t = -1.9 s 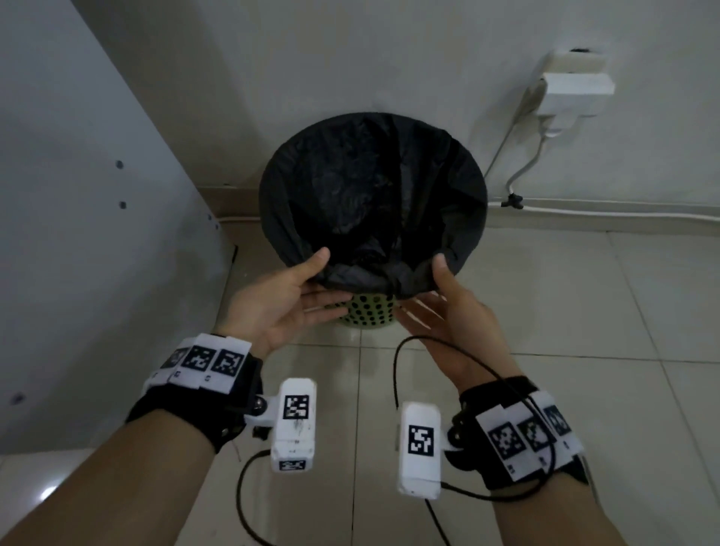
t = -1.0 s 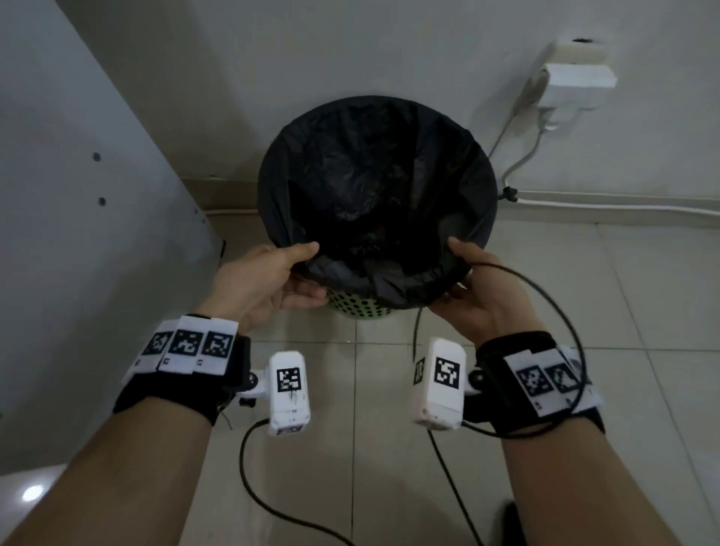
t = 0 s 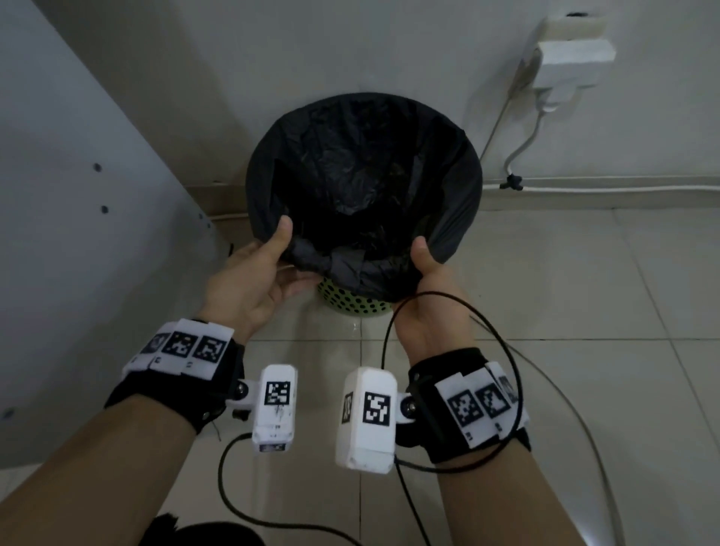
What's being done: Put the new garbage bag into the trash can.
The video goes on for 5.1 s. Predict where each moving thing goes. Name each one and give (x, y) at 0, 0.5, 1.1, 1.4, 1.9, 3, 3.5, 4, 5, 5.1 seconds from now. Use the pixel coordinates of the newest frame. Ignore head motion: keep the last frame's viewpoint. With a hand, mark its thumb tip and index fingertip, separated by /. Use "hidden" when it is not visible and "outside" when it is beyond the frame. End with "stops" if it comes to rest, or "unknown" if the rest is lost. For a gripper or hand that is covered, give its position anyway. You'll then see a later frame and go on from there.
green perforated trash can: (363, 204) (358, 208) (361, 203) (358, 203) (345, 207) (326, 204) (333, 212) (333, 205) stops
black garbage bag: (363, 195) (356, 200) (361, 193) (358, 194) (344, 192) (324, 187) (330, 195) (332, 188) (327, 184) (327, 185)
left hand: (292, 217)/(303, 229) (274, 223)/(281, 216) (295, 236)/(308, 232) (288, 228)/(302, 231) (254, 217)/(269, 217) (256, 236)/(248, 221) (256, 232)/(254, 223) (267, 230)/(277, 236) (245, 219)/(252, 222) (262, 231)/(261, 232)
right hand: (406, 241)/(399, 242) (433, 218)/(418, 230) (428, 225)/(415, 226) (403, 239)/(382, 248) (438, 226)/(407, 248) (381, 232)/(371, 243) (401, 233)/(395, 238) (378, 240)/(375, 244) (404, 217)/(392, 224) (402, 219)/(395, 224)

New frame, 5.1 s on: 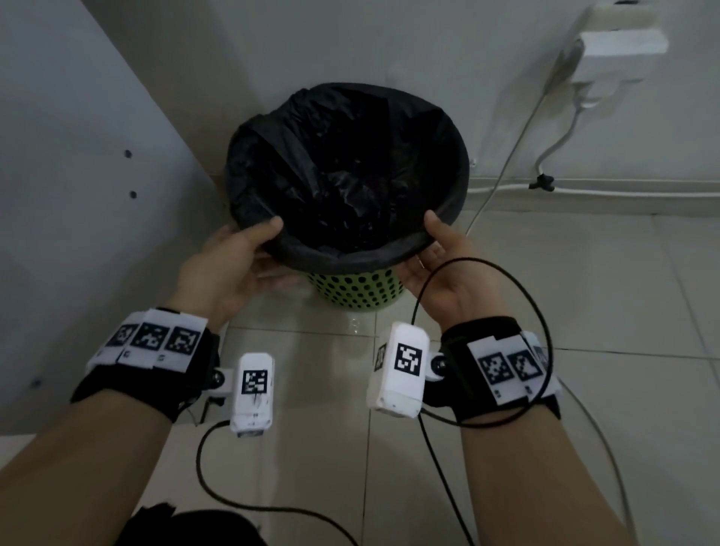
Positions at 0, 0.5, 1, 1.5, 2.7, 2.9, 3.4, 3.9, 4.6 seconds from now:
green perforated trash can: (349, 196) (342, 194) (336, 194) (329, 194) (339, 199) (343, 199) (335, 196) (340, 194) (347, 197)
black garbage bag: (348, 178) (342, 175) (336, 176) (329, 176) (336, 184) (341, 183) (333, 178) (340, 176) (347, 182)
left hand: (281, 223)/(280, 223) (271, 218)/(281, 226) (256, 247)/(264, 234) (247, 222)/(255, 216) (250, 225)/(259, 214) (243, 206)/(257, 200) (241, 214)/(256, 221) (247, 210)/(251, 217) (254, 208)/(260, 200)
right hand: (422, 216)/(415, 221) (372, 240)/(374, 244) (360, 243)/(373, 244) (370, 228)/(365, 242) (426, 208)/(417, 217) (422, 222)/(418, 222) (357, 249)/(358, 246) (400, 228)/(384, 232) (398, 232)/(389, 229)

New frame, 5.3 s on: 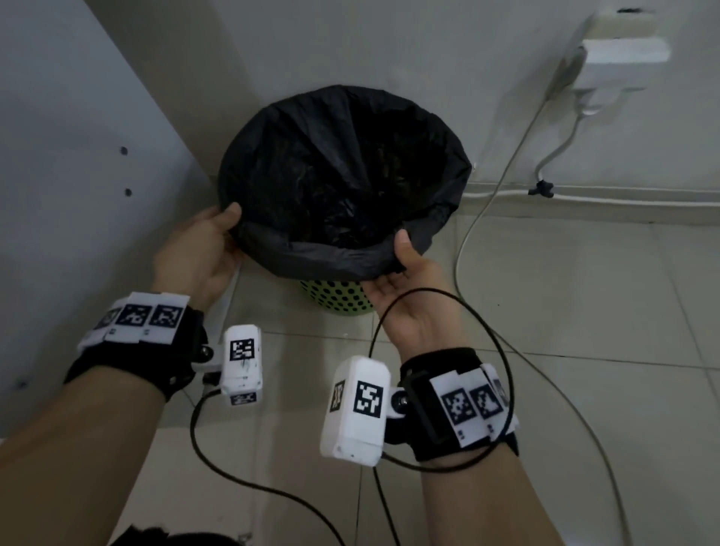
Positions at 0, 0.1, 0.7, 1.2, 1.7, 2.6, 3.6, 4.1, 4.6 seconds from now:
green perforated trash can: (343, 199) (343, 199) (351, 204) (355, 198) (367, 202) (444, 368) (378, 253) (324, 221) (338, 253)
black garbage bag: (343, 184) (343, 183) (350, 192) (355, 186) (367, 190) (445, 363) (376, 251) (324, 214) (338, 251)
left hand: (238, 205)/(244, 201) (236, 199)/(245, 195) (250, 220)/(257, 217) (272, 225)/(285, 223) (284, 233)/(281, 226) (297, 290)/(311, 261) (270, 245)/(270, 227) (220, 233)/(228, 229) (225, 275)/(222, 276)
right hand: (392, 234)/(378, 235) (389, 236)/(377, 234) (418, 226)/(409, 230) (418, 229)/(404, 228) (428, 252)/(416, 262) (347, 368)/(379, 323) (374, 146)/(375, 152) (422, 249)/(419, 269) (431, 307)/(426, 307)

